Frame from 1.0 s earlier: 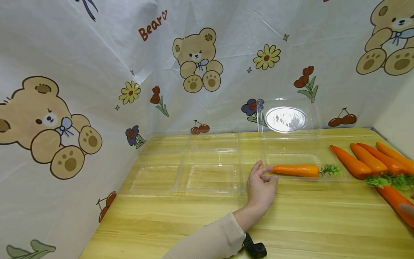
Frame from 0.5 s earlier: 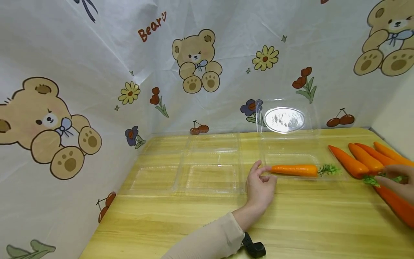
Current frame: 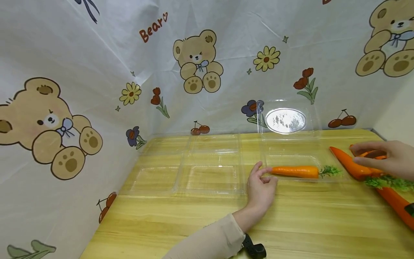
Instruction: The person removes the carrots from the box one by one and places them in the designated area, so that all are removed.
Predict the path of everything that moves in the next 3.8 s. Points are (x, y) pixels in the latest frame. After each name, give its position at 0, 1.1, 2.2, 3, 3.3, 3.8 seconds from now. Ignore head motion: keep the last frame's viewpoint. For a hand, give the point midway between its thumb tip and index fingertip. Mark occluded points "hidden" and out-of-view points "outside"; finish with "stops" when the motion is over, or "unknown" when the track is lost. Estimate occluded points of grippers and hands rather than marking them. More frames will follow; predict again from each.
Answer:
orange carrot with green leaves: (299, 172) (299, 172) (298, 172) (298, 171) (299, 169) (301, 159)

